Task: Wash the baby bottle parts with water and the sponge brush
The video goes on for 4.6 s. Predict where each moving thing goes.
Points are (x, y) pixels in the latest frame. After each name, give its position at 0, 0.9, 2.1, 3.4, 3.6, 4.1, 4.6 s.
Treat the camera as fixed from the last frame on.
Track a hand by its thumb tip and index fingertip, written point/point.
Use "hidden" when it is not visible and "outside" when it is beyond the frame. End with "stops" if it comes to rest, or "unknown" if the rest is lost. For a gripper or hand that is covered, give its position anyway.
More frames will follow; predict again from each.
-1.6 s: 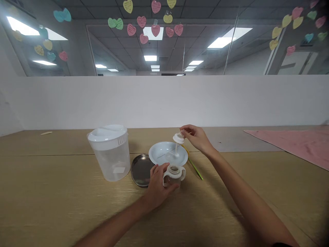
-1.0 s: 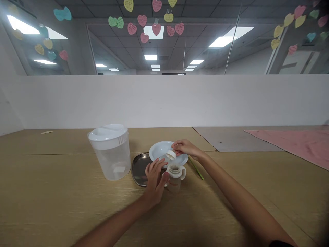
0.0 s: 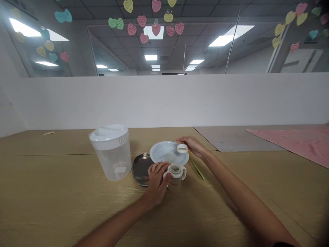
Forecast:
white bottle collar ring: (182, 148) (180, 151) (160, 166) (169, 174) (159, 166) (164, 162) (161, 162)
clear silicone nipple: hidden hidden (161, 162) (168, 153) (169, 147) (173, 158) hidden
left hand: (169, 173)/(173, 166) (169, 173)/(168, 162) (162, 169)/(160, 160) (168, 179)/(167, 165) (160, 169)/(158, 159) (164, 164)/(161, 160) (169, 161)/(165, 163)
right hand: (180, 141)/(176, 141) (186, 152)/(177, 149) (156, 171)/(152, 162) (164, 148)/(162, 152) (167, 145)/(166, 144) (174, 161)/(176, 160) (174, 150)/(175, 152)

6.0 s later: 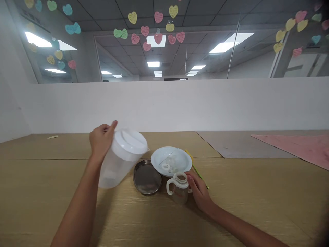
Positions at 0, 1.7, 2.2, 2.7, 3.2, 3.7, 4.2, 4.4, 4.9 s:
translucent pitcher with white lid: (121, 158) (116, 158) (114, 159) stops
left hand: (115, 123)/(112, 133) (96, 130)/(98, 136) unknown
right hand: (188, 177)/(183, 183) (188, 177)/(184, 184) (188, 176)/(184, 182) (197, 167)/(195, 166) (193, 174)/(192, 174) stops

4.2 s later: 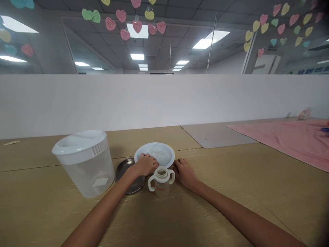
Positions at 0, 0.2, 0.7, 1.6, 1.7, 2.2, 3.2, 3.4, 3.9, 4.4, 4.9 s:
weighted bottle straw with white disc: hidden hidden hidden (153, 150) (154, 151) (152, 149) (155, 149) (151, 147) (141, 157) (132, 166) (123, 176)
clear plastic bottle cap: (155, 157) (155, 157) (155, 157) (155, 157) (155, 157) (155, 157) (155, 157) (155, 157) (155, 157) (155, 157) (154, 147)
yellow sponge brush with green handle: hidden hidden hidden (173, 149) (169, 150) (173, 148) (168, 151) (168, 152) (167, 154) (168, 153) (174, 149)
left hand: (158, 165)/(157, 170) (161, 165)/(155, 171) (161, 158)/(160, 159) (155, 150)/(154, 143) (156, 152)/(155, 144) (153, 150)/(152, 144) (161, 148)/(160, 148) (155, 145)/(157, 149) (126, 154)/(130, 156) (138, 157)/(136, 158) (161, 156)/(158, 150)
right hand: (175, 167)/(175, 167) (175, 167)/(175, 167) (176, 168)/(174, 167) (181, 161)/(178, 154) (180, 163)/(175, 156) stops

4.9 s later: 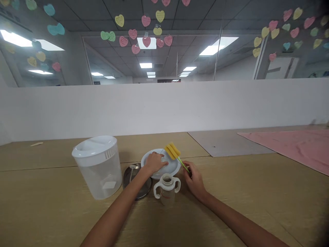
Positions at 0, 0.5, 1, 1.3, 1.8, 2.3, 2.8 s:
clear plastic bottle cap: (160, 154) (159, 142) (161, 148) (164, 155) (146, 154) (136, 171) hidden
yellow sponge brush with green handle: (178, 158) (175, 161) (176, 162) (174, 165) (172, 164) stops
left hand: (166, 163)/(164, 157) (159, 142)/(157, 137) (163, 152)/(158, 143) (165, 162)/(164, 151) (144, 156)/(146, 147) (137, 172)/(137, 167) (154, 161)/(152, 162)
right hand: (185, 170)/(182, 164) (183, 171)/(178, 165) (184, 172)/(181, 167) (183, 173)/(179, 169) stops

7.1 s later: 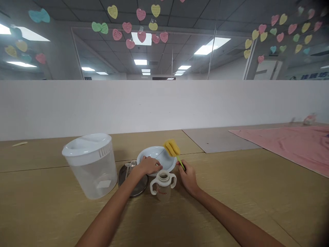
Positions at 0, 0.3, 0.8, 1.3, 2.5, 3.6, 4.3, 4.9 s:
baby bottle with white handles: (163, 186) (163, 186) (163, 186) (163, 186) (163, 186) (163, 186) (166, 187) (151, 156)
white bottle collar ring: hidden (154, 165) (154, 165) (154, 165) (142, 156) (135, 180) stops
clear silicone nipple: hidden (156, 152) (145, 152) (136, 181) hidden hidden hidden hidden
yellow sponge brush with green handle: (177, 156) (176, 154) (173, 155) (176, 154) (173, 155) (173, 154) (177, 135) (171, 143)
left hand: (162, 167)/(160, 168) (159, 157)/(158, 156) (146, 153)/(145, 153) (134, 178)/(135, 176) (144, 158)/(144, 156) (137, 182)/(137, 171) (170, 191)/(159, 170) (162, 160)/(157, 148)
right hand: (180, 166)/(176, 166) (181, 161)/(177, 165) (179, 163)/(176, 164) (180, 161)/(178, 163) (177, 164)/(175, 162) (177, 163)/(174, 163) (180, 147)/(181, 142) (188, 142)/(182, 141)

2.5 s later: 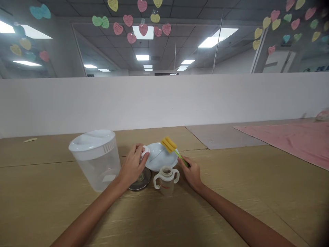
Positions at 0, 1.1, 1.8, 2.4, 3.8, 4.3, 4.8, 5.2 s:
baby bottle with white handles: (167, 180) (167, 180) (169, 182) (154, 152) (141, 150) (144, 145) (167, 180) (164, 184)
white bottle collar ring: (145, 152) (139, 175) (138, 176) (138, 176) (138, 176) (138, 176) (138, 176) hidden
yellow sponge brush with green handle: (176, 151) (176, 150) (181, 131) (174, 139) (188, 133) (187, 148) (186, 164) (186, 164)
left hand: (148, 154)/(148, 152) (141, 177)/(140, 166) (173, 186)/(162, 166) (165, 155)/(160, 144) (144, 151)/(149, 142) (151, 149)/(147, 135) (170, 187)/(174, 161) (160, 172)/(162, 166)
right hand: (180, 160)/(178, 158) (180, 159)/(178, 159) (183, 143)/(184, 138) (191, 138)/(186, 137) (196, 135)/(196, 134) (190, 151)/(191, 151) (185, 156)/(188, 159) (161, 155)/(159, 151)

